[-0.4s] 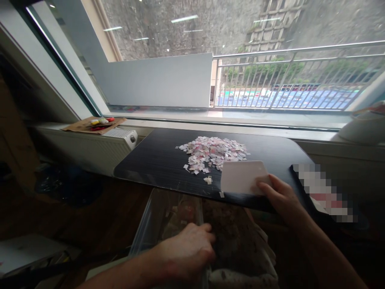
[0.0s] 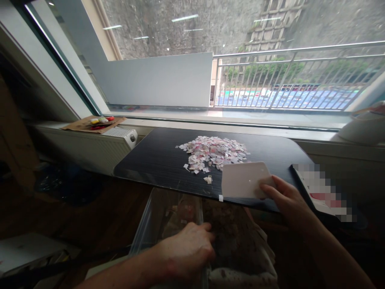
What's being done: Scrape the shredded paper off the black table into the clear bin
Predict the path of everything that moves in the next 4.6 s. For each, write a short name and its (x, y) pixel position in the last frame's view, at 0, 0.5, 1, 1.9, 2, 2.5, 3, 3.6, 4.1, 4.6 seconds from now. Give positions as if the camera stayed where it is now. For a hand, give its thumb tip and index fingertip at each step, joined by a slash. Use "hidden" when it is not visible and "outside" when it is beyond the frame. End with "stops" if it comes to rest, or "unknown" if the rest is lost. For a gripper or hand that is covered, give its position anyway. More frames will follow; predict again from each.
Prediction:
pale plastic scraper: (245, 180) (241, 171) (233, 170) (239, 180) (240, 174) (223, 170) (242, 176) (236, 169) (236, 170) (233, 168)
right hand: (257, 184)/(255, 185) (252, 179)/(251, 181) (249, 178)/(249, 181) (252, 180)/(248, 179) (251, 178)/(248, 178) (235, 176)/(236, 179) (254, 179)/(252, 181) (247, 176)/(246, 177) (249, 176)/(249, 179) (243, 174)/(244, 175)

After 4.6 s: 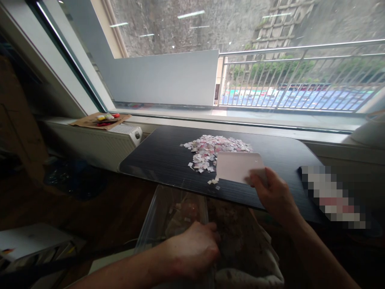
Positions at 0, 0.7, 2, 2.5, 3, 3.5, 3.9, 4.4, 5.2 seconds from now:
pale plastic scraper: (239, 168) (235, 167) (234, 172) (251, 182) (251, 181) (239, 178) (240, 176) (242, 175) (243, 174)
right hand: (250, 175)/(250, 176) (246, 175)/(245, 176) (246, 179)/(248, 183) (266, 188)/(266, 191) (264, 185)/(261, 186) (252, 180)/(251, 181) (254, 179)/(252, 179) stops

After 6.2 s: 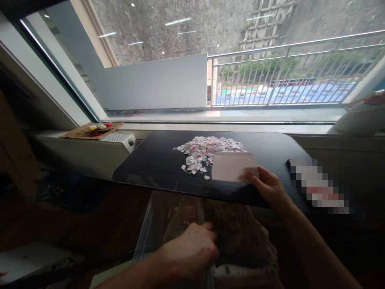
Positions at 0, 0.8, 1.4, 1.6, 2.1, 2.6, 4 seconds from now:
pale plastic scraper: (234, 167) (229, 167) (229, 171) (226, 177) (233, 163) (239, 171) (239, 177)
clear plastic bin: (203, 233) (203, 232) (211, 233) (214, 234) (207, 231) (200, 232) (201, 232)
left hand: (203, 269)/(202, 267) (206, 268)/(204, 267) (216, 267)/(211, 271) (219, 269)/(213, 271) (207, 269)/(205, 267) (205, 264)/(200, 268) (204, 266)/(200, 268)
right hand: (244, 174)/(242, 172) (242, 173)/(241, 174) (239, 178)/(237, 179) (237, 181)/(236, 184) (243, 169)/(242, 169) (252, 175)/(250, 176) (250, 178)/(248, 179)

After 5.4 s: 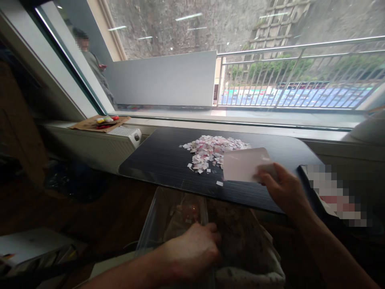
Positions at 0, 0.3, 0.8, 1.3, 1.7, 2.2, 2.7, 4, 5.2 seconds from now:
pale plastic scraper: (246, 165) (252, 171) (246, 174) (246, 181) (259, 174) (247, 181) (247, 171) (234, 172) (230, 158)
clear plastic bin: (205, 232) (206, 233) (204, 233) (204, 233) (212, 236) (230, 241) (229, 239) (225, 239) (215, 232)
left hand: (207, 266)/(204, 268) (207, 267)/(204, 269) (207, 266)/(204, 268) (205, 267)/(203, 268) (216, 272)/(211, 275) (238, 285)/(232, 287) (232, 283)/(226, 282) (234, 278)/(226, 279) (219, 273)/(210, 273)
right hand: (256, 172)/(255, 173) (264, 176)/(262, 178) (261, 179)/(259, 182) (264, 182)/(264, 188) (272, 181)/(270, 183) (261, 187)/(260, 189) (257, 179)/(256, 181) (245, 176)/(245, 177) (240, 165)/(240, 167)

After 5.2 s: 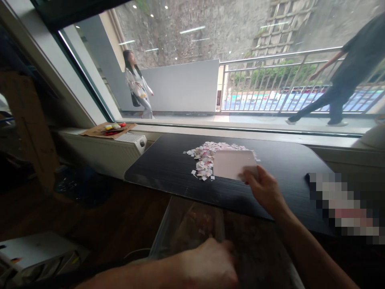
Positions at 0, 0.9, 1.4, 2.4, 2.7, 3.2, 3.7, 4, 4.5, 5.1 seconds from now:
pale plastic scraper: (235, 165) (239, 171) (245, 173) (235, 180) (227, 185) (247, 172) (246, 180) (255, 179) (247, 184) (216, 162)
clear plastic bin: (220, 242) (214, 241) (214, 241) (220, 242) (220, 242) (211, 240) (206, 240) (206, 239) stops
pile of shredded paper: (214, 153) (219, 156) (219, 156) (219, 156) (219, 156) (219, 156) (219, 156) (219, 156) (219, 156) (224, 153)
left hand: (225, 288)/(216, 287) (219, 280)/(214, 279) (221, 282)/(216, 281) (226, 281)/(221, 279) (226, 279)/(221, 278) (213, 282)/(210, 282) (207, 282)/(204, 280) (206, 281)/(204, 277) (206, 281)/(205, 278) (212, 277)/(210, 275)
right hand: (246, 172)/(245, 174) (250, 178)/(249, 180) (255, 178)/(256, 180) (244, 185)/(243, 187) (238, 188)/(237, 190) (257, 178)/(257, 178) (258, 185)/(257, 187) (267, 188)/(265, 189) (261, 189)/(259, 190) (226, 167)/(225, 169)

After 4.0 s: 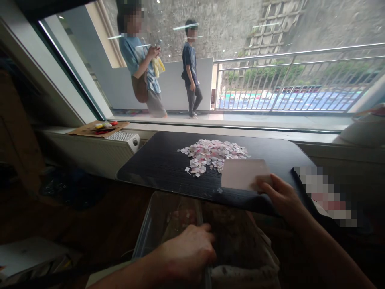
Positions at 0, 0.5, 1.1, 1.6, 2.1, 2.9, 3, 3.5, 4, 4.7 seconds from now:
pale plastic scraper: (245, 174) (238, 179) (208, 159) (251, 168) (248, 176) (254, 176) (255, 175) (251, 180) (258, 181) (254, 180)
clear plastic bin: (200, 234) (200, 234) (202, 232) (212, 236) (213, 238) stops
left hand: (199, 273)/(197, 269) (199, 273)/(198, 270) (205, 269)/(203, 267) (219, 278)/(209, 275) (219, 275)/(213, 276) (218, 277)/(212, 276) (219, 277)/(213, 277) (218, 276)/(212, 277) stops
right hand: (256, 182)/(254, 184) (251, 183)/(249, 185) (218, 164)/(217, 165) (259, 175)/(257, 175) (262, 182)/(260, 181) (267, 182)/(265, 183) (267, 183)/(266, 183) (266, 185)/(264, 186) (273, 186)/(270, 185) (272, 188)/(269, 188)

